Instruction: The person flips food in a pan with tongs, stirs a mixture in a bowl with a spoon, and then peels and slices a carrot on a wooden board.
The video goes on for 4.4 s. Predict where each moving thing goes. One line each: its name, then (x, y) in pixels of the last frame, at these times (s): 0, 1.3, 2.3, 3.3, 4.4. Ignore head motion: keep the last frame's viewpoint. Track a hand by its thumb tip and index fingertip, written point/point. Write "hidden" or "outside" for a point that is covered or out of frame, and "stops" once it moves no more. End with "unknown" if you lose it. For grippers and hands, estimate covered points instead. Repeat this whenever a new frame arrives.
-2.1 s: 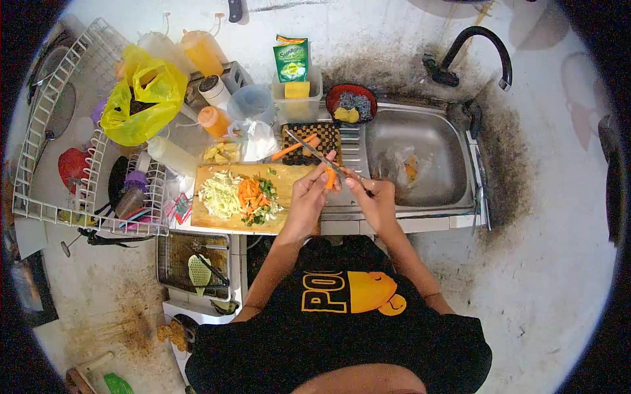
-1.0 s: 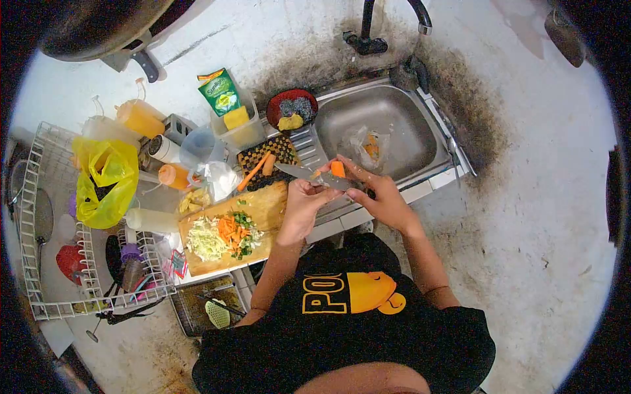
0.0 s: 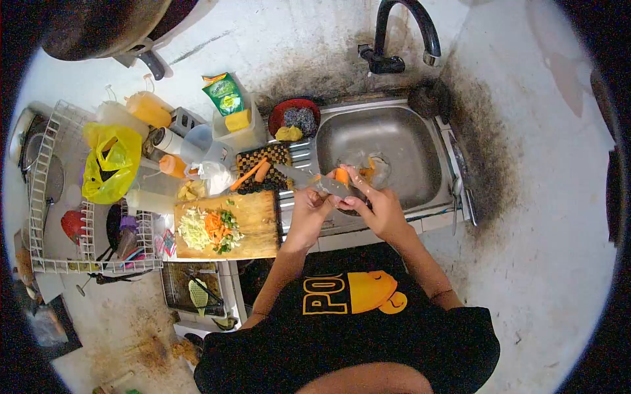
kitchen knife with black handle: (323, 183) (347, 178) (269, 233) (266, 232) (244, 229)
short peeled carrot piece: (341, 176) (342, 191) (250, 236) stops
left hand: (338, 195)/(336, 178) (341, 197)/(342, 184) (255, 240)/(244, 237) (251, 236)/(245, 238) (245, 235)/(242, 233)
right hand: (347, 202)/(348, 168) (356, 180)/(349, 177) (295, 235)/(275, 226) (286, 233)/(264, 225) (261, 234)/(243, 223)

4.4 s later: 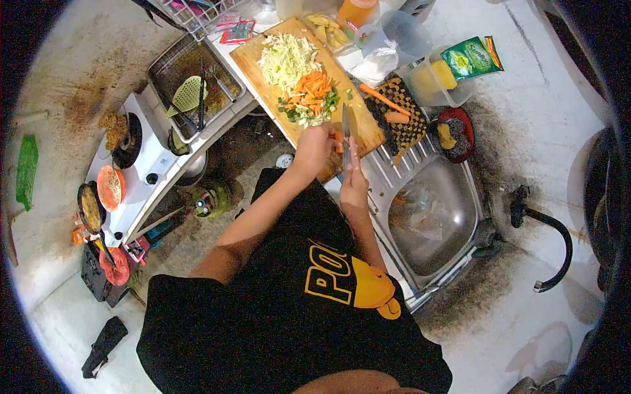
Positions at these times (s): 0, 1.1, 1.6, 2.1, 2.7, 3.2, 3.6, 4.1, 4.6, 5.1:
kitchen knife with black handle: (346, 141) (357, 131) (368, 151) (383, 149) (383, 163) (359, 158) (341, 174) (350, 171) (351, 169) (342, 161)
short peeled carrot piece: (339, 145) (351, 146) (355, 153) (355, 153) (361, 151) (329, 131) (310, 145) (325, 145) stops
left hand: (333, 140)/(333, 135) (350, 132)/(342, 125) (400, 138)/(409, 106) (354, 137)/(360, 117) (357, 151)/(367, 138) (326, 130)/(324, 114) (311, 151)/(305, 139) (323, 149)/(320, 142) (317, 170)/(326, 149) (319, 167)/(327, 145)
right hand: (350, 165)/(355, 138) (354, 168)/(364, 141) (348, 166)/(372, 153) (378, 171)/(402, 160) (373, 188)/(388, 174) (364, 192)/(370, 169) (351, 199)/(353, 175) (357, 189)/(364, 165) (366, 193)/(361, 169) (366, 192)/(352, 164)

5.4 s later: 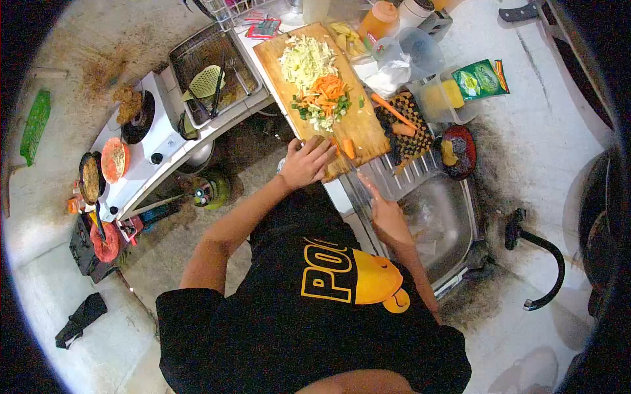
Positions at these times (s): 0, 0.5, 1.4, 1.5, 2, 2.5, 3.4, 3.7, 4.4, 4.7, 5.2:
kitchen knife with black handle: (354, 169) (347, 161) (341, 158) (340, 156) (341, 155) (341, 156) (338, 149) (343, 154) (356, 162) (362, 174) (365, 186)
left hand: (322, 166)/(334, 147) (322, 165)/(333, 147) (320, 166)/(331, 148) (320, 166)/(331, 148) (318, 167)/(332, 148) (318, 167)/(331, 148) (319, 168)/(333, 148) (320, 167)/(332, 147) (328, 169)/(342, 150) (325, 160)/(333, 141) (333, 154)/(332, 138)
right hand: (374, 203)/(366, 175) (364, 192)/(356, 164) (353, 189)/(348, 163) (352, 189)/(347, 163) (351, 187)/(348, 161) (349, 191)/(349, 160) (348, 181)/(346, 155) (350, 177)/(348, 151) (363, 188)/(375, 161) (366, 205)/(377, 178) (369, 218)/(373, 194)

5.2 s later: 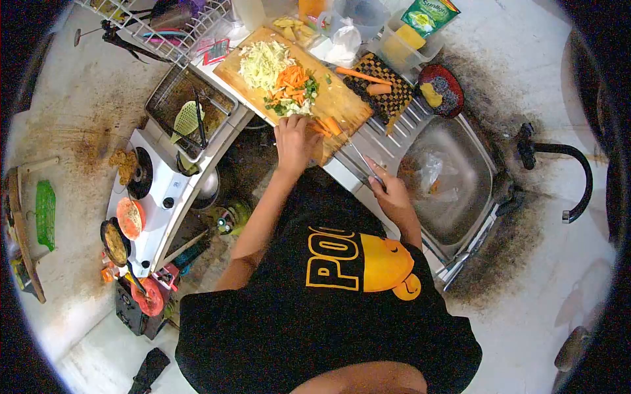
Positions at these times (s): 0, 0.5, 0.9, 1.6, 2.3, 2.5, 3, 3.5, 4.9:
kitchen knife with black handle: (357, 153) (336, 159) (325, 151) (318, 145) (320, 149) (321, 150) (318, 141) (326, 142) (335, 142)
left hand: (317, 136)/(310, 122) (302, 135)/(298, 132) (297, 133)/(292, 133) (290, 149)/(298, 128) (294, 158)/(303, 131) (293, 158)/(304, 132) (291, 161)/(304, 134) (295, 152)/(308, 129) (298, 147)/(307, 125)
right hand: (372, 182)/(368, 158) (363, 185)/(354, 165) (341, 176)/(335, 156) (333, 174)/(326, 150) (337, 178)/(327, 153) (336, 182)/(330, 155) (331, 162)/(327, 146) (342, 168)/(336, 147) (354, 170)/(348, 155)

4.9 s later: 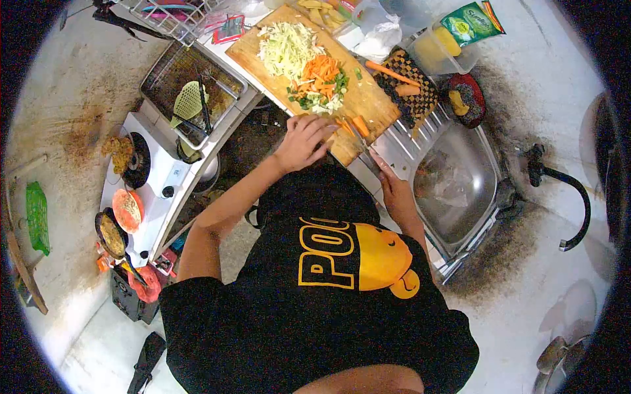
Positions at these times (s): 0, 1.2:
kitchen knife with black handle: (365, 145) (351, 151)
right hand: (382, 177)/(377, 160) (367, 183)/(361, 160)

